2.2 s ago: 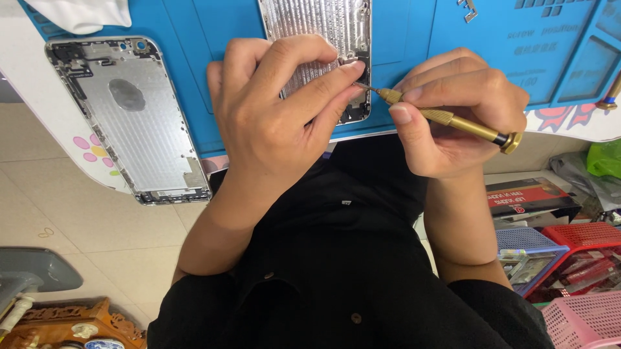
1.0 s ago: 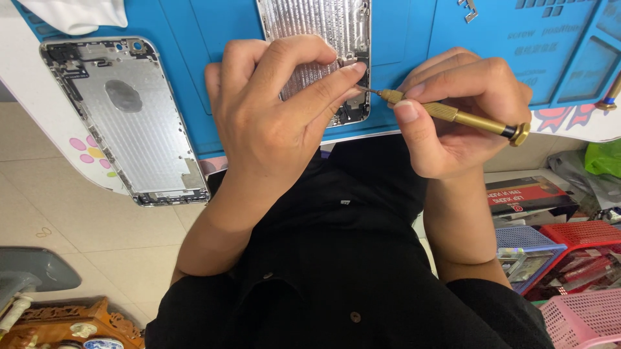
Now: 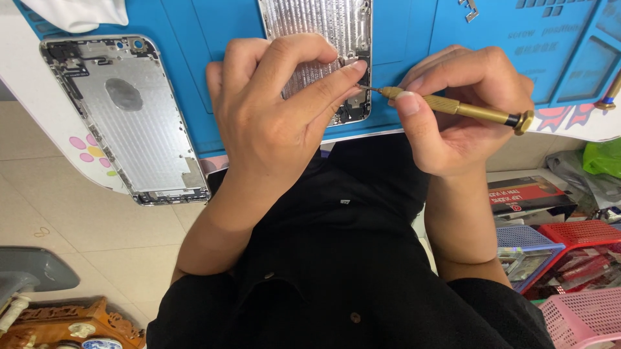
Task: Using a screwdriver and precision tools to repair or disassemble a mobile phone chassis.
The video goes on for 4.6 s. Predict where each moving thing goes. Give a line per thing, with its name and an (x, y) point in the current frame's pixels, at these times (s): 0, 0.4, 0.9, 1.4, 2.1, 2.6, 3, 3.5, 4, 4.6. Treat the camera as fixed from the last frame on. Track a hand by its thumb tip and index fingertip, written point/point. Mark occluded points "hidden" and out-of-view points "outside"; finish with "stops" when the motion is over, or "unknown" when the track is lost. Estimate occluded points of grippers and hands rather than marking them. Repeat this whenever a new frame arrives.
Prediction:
gold precision screwdriver: (452, 107) (451, 106) (464, 104) (453, 104) (451, 104) (490, 96) (486, 55) (469, 61) (492, 51) (480, 58)
silver phone chassis with ribbed interior: (315, 33) (315, 32) (315, 32) (315, 33) (315, 34) (319, 33) (316, 25) (312, 6) (316, 6) (317, 10)
left hand: (357, 92)/(363, 64) (355, 91)/(363, 63) (355, 91)/(361, 60) (355, 90)/(364, 62) (358, 94)/(359, 61) (364, 87)/(350, 72) (352, 89)/(358, 63) (339, 73)/(352, 49) (351, 71)/(351, 45) (352, 71)/(348, 46)
right hand: (403, 87)/(431, 87) (402, 84)/(429, 87) (419, 81)/(448, 78) (403, 84)/(434, 85) (403, 84)/(432, 86) (463, 72)/(468, 79) (427, 51)/(445, 37) (448, 60)/(432, 56) (540, 51)/(448, 38) (439, 35)/(430, 49)

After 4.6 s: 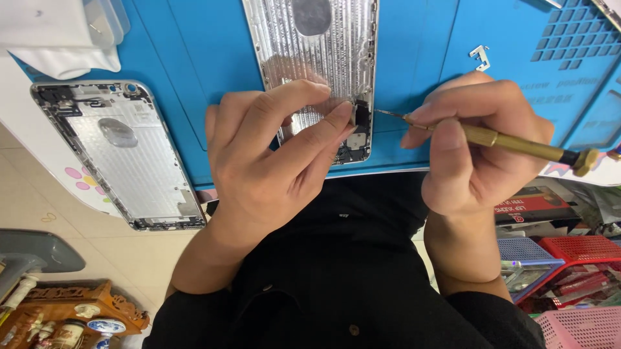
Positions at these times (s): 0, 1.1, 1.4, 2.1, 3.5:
gold precision screwdriver: (487, 138) (470, 142) (468, 141) (460, 148) (391, 162)
silver phone chassis with ribbed interior: (316, 66) (319, 62) (319, 62) (319, 62) (301, 102)
left hand: (352, 126)/(348, 107) (353, 123)/(349, 105) (351, 123)/(351, 105) (346, 120)/(355, 106) (341, 151)/(326, 151)
right hand: (445, 113)/(435, 113) (418, 114)/(415, 111) (417, 114)/(414, 109) (405, 120)/(403, 115) (378, 167)/(419, 167)

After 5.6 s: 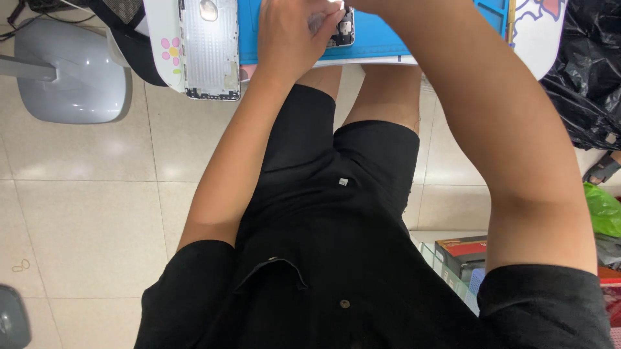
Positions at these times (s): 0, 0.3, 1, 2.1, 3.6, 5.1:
gold precision screwdriver: hidden hidden (382, 40) (394, 25) (427, 30) outside
silver phone chassis with ribbed interior: (328, 5) outside outside outside outside outside
left hand: (339, 15)/(331, 13) (337, 20)/(335, 10) (331, 16)/outside (330, 16)/outside (334, 17)/outside (333, 18)/outside

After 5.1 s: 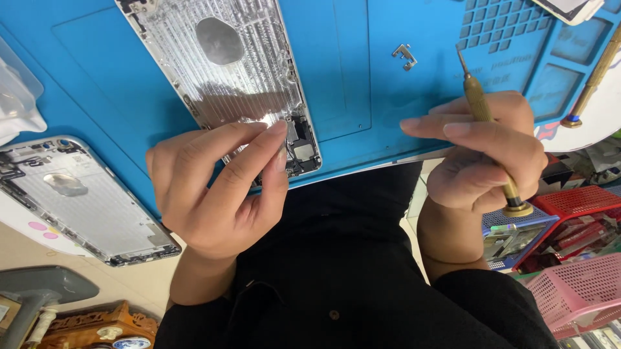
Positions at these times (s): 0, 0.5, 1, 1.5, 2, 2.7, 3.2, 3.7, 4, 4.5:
gold precision screwdriver: (485, 126) (496, 190) (484, 188) (498, 176) (424, 172) (409, 183) stops
silver phone chassis with ribbed interior: (237, 84) (238, 92) (240, 111) (256, 156) (247, 162) (252, 157) (250, 163) (250, 155) stops
left hand: (277, 146)/(276, 127) (275, 145)/(281, 129) (273, 153)/(275, 138) (278, 186)/(285, 181) (316, 207)/(298, 201) (311, 195)/(308, 206) (318, 200)/(307, 207) (317, 194)/(300, 201) stops
right hand: (492, 178)/(464, 128) (528, 220)/(441, 170) (498, 221)/(430, 168) (524, 211)/(449, 153) (479, 195)/(400, 145) (446, 205)/(377, 159) (435, 196)/(373, 156) (442, 196)/(375, 152) (443, 200)/(373, 155) (440, 203)/(373, 158)

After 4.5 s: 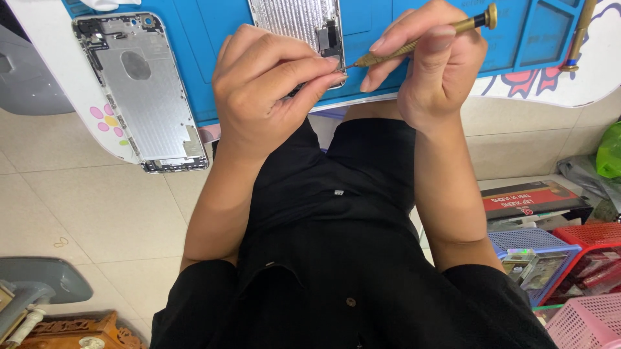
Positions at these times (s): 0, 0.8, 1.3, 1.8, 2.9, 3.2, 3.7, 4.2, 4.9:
gold precision screwdriver: (418, 43) (417, 44) (419, 41) (414, 42) (399, 84) (396, 94) (395, 90) (397, 104) (398, 113)
silver phone chassis with ribbed interior: (297, 13) (297, 12) (294, 15) (292, 10) outside stops
left hand: (344, 77)/(329, 67) (341, 72)/(329, 61) (328, 72)/(327, 55) (305, 51)/(312, 28) (301, 52)/(314, 18) (302, 50)/(313, 16) (302, 48)/(312, 14) (305, 47)/(308, 17) (306, 52)/(312, 19)
right hand: (445, 37)/(391, 42) (438, 36)/(391, 40) (447, 40)/(394, 40) (383, 47)/(380, 49) (359, 80)/(382, 75) (355, 87)/(380, 79) (367, 92)/(391, 78) (361, 97)/(383, 92) (360, 100)/(375, 104)

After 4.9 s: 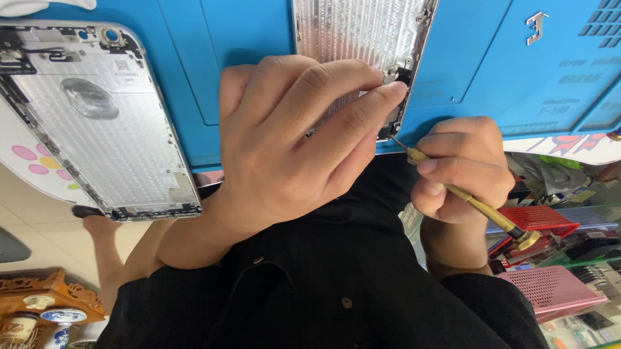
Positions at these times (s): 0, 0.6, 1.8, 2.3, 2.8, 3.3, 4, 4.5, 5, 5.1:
gold precision screwdriver: (466, 196) (467, 200) hidden hidden hidden outside (574, 145) (612, 135) (555, 139) (552, 139)
silver phone chassis with ribbed interior: (357, 34) (361, 42) (350, 86) (356, 103) (356, 114) (367, 88) (375, 43) (381, 84) (366, 75) (370, 74)
left hand: (369, 112)/(397, 81) (368, 113)/(395, 99) (365, 141)/(385, 140) (368, 146)/(387, 146) (372, 148)/(390, 154) (373, 140)/(393, 141) (383, 119)/(406, 114) (407, 186)/(425, 168) (412, 178)/(433, 183) (414, 176)/(433, 186)
right hand: (416, 165)/(430, 167) (424, 166)/(434, 167) (400, 226)/(446, 248) (410, 221)/(459, 249) (399, 196)/(468, 223) (583, 189)/outside (579, 154)/(561, 117) outside/(615, 119) (604, 155)/(556, 118) (592, 155)/(554, 114)

